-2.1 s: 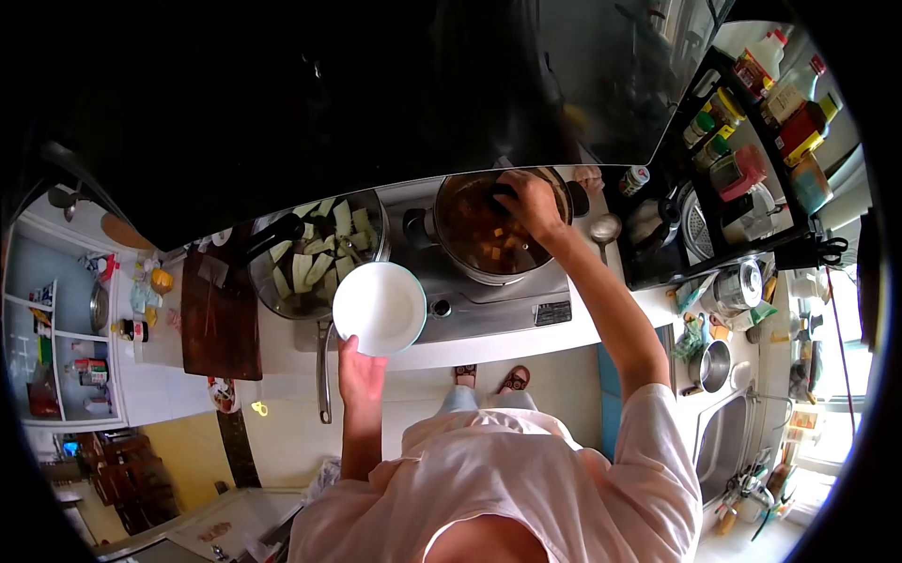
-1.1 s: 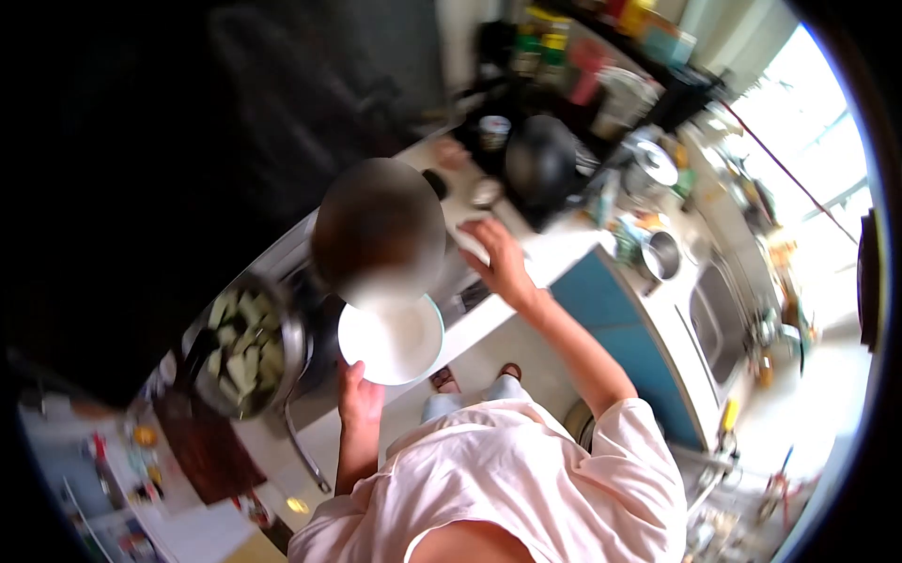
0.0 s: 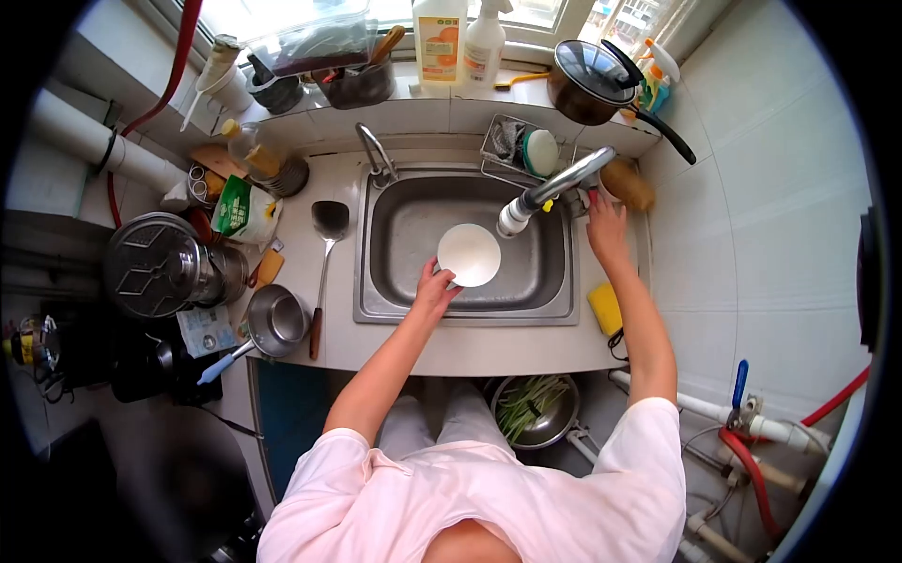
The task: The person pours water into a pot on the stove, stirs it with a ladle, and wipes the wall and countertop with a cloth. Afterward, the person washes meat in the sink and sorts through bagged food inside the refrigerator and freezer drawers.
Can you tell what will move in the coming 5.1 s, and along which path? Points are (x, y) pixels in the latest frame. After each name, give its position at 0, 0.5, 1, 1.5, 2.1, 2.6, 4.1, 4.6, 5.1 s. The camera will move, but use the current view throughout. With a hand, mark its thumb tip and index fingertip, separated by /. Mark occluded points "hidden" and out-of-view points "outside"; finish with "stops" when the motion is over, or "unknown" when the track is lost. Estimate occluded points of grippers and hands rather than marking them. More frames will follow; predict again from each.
white bowl with teal rim: (468, 255) (481, 244) (490, 252) (498, 256) (470, 232) (483, 238) (484, 242) (304, 348) (206, 530)
metal faucet handle: (593, 200) (597, 210) (597, 210) (597, 210) (597, 210) (597, 210) (596, 200) (560, 216) hidden
left hand: (453, 275)/(441, 255) (471, 262)/(460, 250) (484, 268)/(468, 248) (484, 275)/(475, 252) (472, 248)/(461, 216) (467, 242)/(461, 233) (467, 255)/(462, 240) (293, 378)/(294, 348) (215, 549)/(212, 539)
right hand: (593, 217)/(593, 203) (548, 278)/(555, 257) (499, 274)/(496, 272) (511, 273)/(508, 274) (517, 270)/(515, 270) (596, 235)/(607, 219) (602, 201)/(615, 192) (464, 293)/(459, 288) (180, 503)/(174, 501)

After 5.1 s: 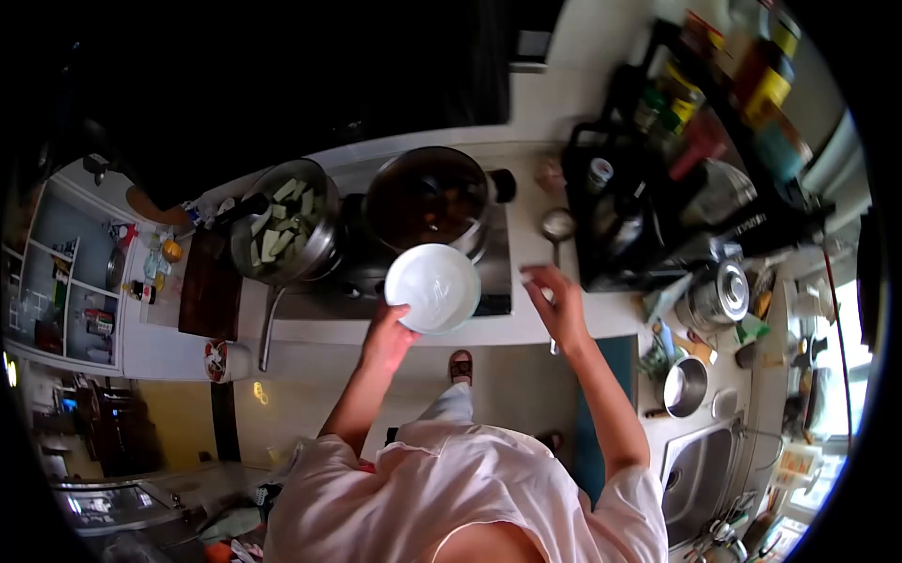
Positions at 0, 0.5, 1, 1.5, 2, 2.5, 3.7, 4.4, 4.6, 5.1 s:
white bowl with teal rim: (433, 289) (336, 210) (381, 200) (402, 175) (319, 209) (324, 236) (732, 388) (726, 379) stops
glass pot lid with black knob: (427, 194) (419, 194) (513, 207) (533, 235) (436, 200) (417, 199) (431, 195) stops
left hand: (404, 310)/(402, 286) (310, 223)/(312, 207) (368, 187)/(366, 173) (395, 186)/(397, 149) (290, 214)/(308, 210) (290, 239)/(309, 235) (638, 402)/(643, 375) (575, 355)/(570, 331) (498, 270)/(491, 242) (429, 190)/(433, 170)
right hand: (530, 286)/(529, 271) (419, 175)/(416, 156) (513, 191)/(520, 176) (530, 220)/(539, 209) (424, 176)/(429, 164) (411, 178)/(416, 167) (726, 406)/(730, 403) (721, 417)/(720, 411) (615, 398)/(619, 388) (552, 329)/(547, 337)

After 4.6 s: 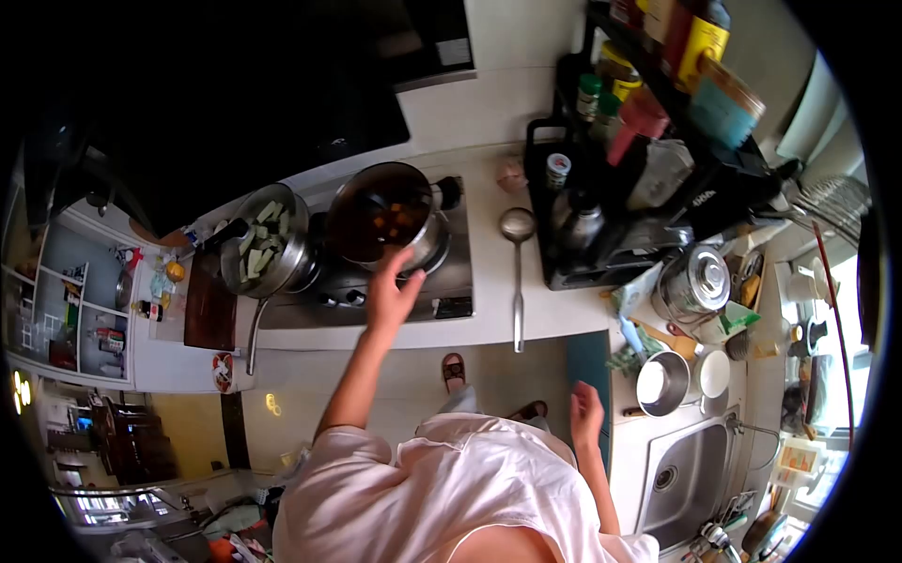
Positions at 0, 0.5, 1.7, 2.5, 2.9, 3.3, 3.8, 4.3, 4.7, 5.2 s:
glass pot lid with black knob: (378, 210) (377, 212) (336, 213) (330, 217) (330, 218) (330, 219) (328, 219) (330, 216) stops
steel ladle: (517, 276) (520, 270) (434, 234) (387, 233) (403, 207) (418, 219) (406, 245) (400, 196) (436, 206) (414, 246)
left hand: (422, 275)/(412, 250) (370, 205)/(373, 187) (297, 177)/(295, 183) (289, 186)/(288, 190) (286, 185)/(284, 189) (283, 189)/(281, 192) (282, 190)/(280, 192) (284, 185)/(281, 188) (287, 180)/(283, 179) (287, 173)/(282, 166)
right hand: (575, 397)/(580, 386) (509, 328)/(506, 337) (432, 243)/(429, 229) (402, 251)/(396, 237) (411, 223)/(406, 212) (415, 223)/(420, 234) (408, 240)/(408, 248) (411, 215)/(403, 199) (440, 224)/(441, 222) (420, 237)/(418, 242)

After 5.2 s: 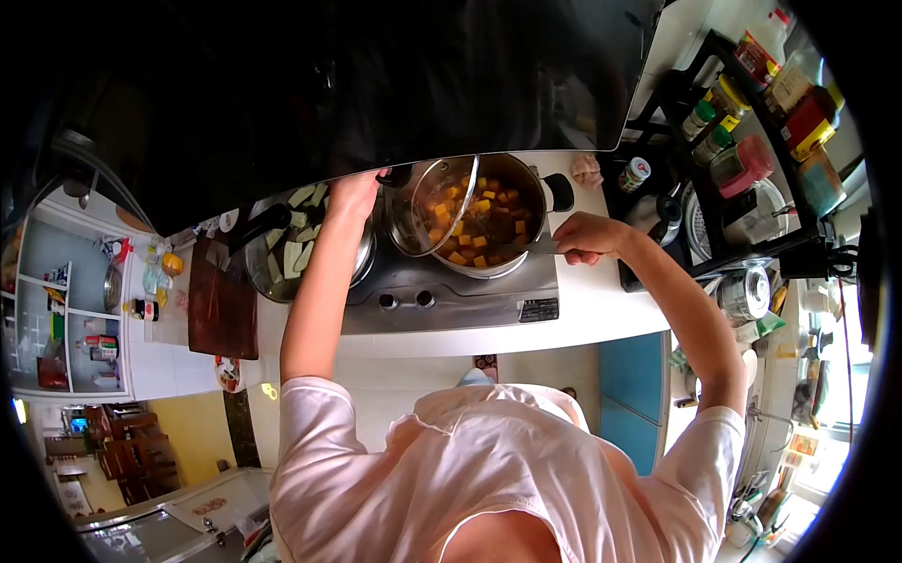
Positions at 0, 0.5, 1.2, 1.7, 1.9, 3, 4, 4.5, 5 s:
glass pot lid with black knob: (430, 204) (434, 200) (438, 201) (439, 201) (433, 201) (446, 198) (486, 204) stops
steel ladle: (519, 248) (519, 221) (535, 214) (514, 252) (524, 253) (554, 243) (604, 261) (602, 263) (628, 276)
left hand: (387, 149)/(379, 139) (386, 139)/(372, 118) (384, 133)/(383, 124) (384, 133)/(381, 124) (373, 127)/(373, 120) (402, 137)/(395, 124) (495, 186)/(489, 180) stops
right hand: (564, 249)/(560, 254) (568, 252)/(557, 245) (568, 227)/(567, 233) (560, 258)/(554, 262) (567, 273)/(563, 275) (595, 308)/(592, 285) (611, 319)/(606, 315) (603, 319)/(600, 316) (633, 353)/(637, 352)

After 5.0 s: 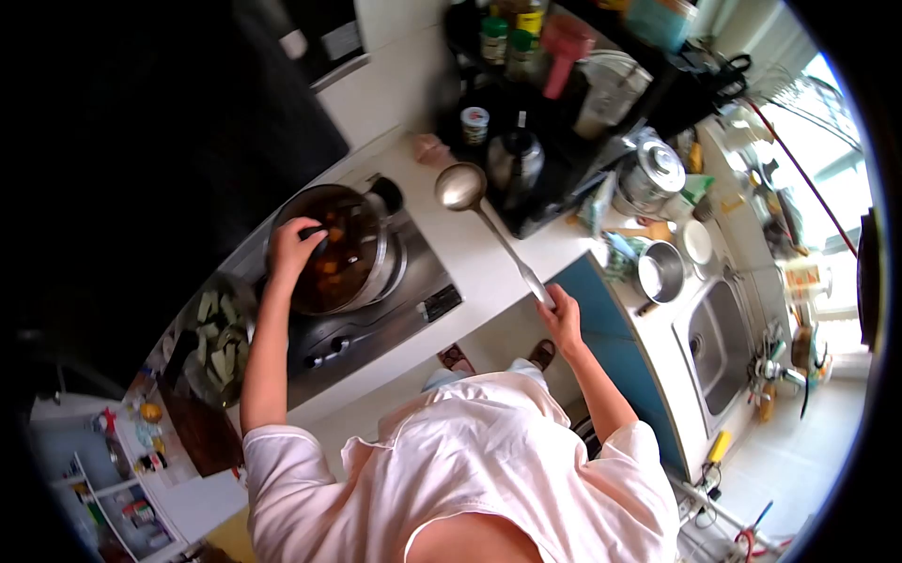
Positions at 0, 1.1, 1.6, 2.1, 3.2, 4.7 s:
steel ladle: (493, 232) (702, 272) (700, 267) stops
green striped cloth: (620, 256) (620, 256) (616, 282) (561, 242) (438, 182) (518, 254)
left hand: (321, 233)/(315, 226) (614, 290)/(624, 273) (612, 282)/(618, 275) (566, 254)/(572, 245) (448, 196)/(448, 184) (524, 276)/(531, 262)
right hand: (538, 303)/(544, 299) (712, 308)/(709, 307) (712, 310)/(711, 304) (708, 309)/(709, 303) (713, 301)/(719, 294) (698, 322)/(702, 312)

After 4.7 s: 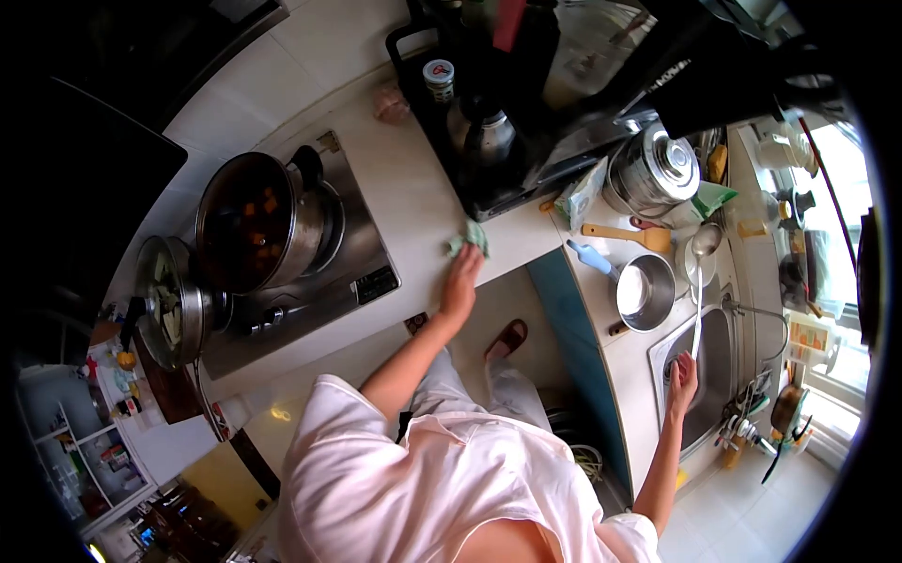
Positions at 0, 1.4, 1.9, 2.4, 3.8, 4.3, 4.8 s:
green striped cloth: (469, 241) (718, 465) (774, 461) (768, 453) hidden hidden hidden
left hand: (471, 269)/(482, 254) (614, 394)/(612, 394) (600, 383)/(600, 381) (483, 388)/(468, 384) (279, 469)/(282, 469) (195, 449)/(193, 449) (143, 401)/(137, 397)
right hand: (676, 363)/(684, 351) (717, 467)/(718, 463) (770, 469)/(772, 465) (651, 415)/(642, 422) (257, 456)/(253, 449) (178, 451)/(173, 448) (154, 427)/(152, 424)

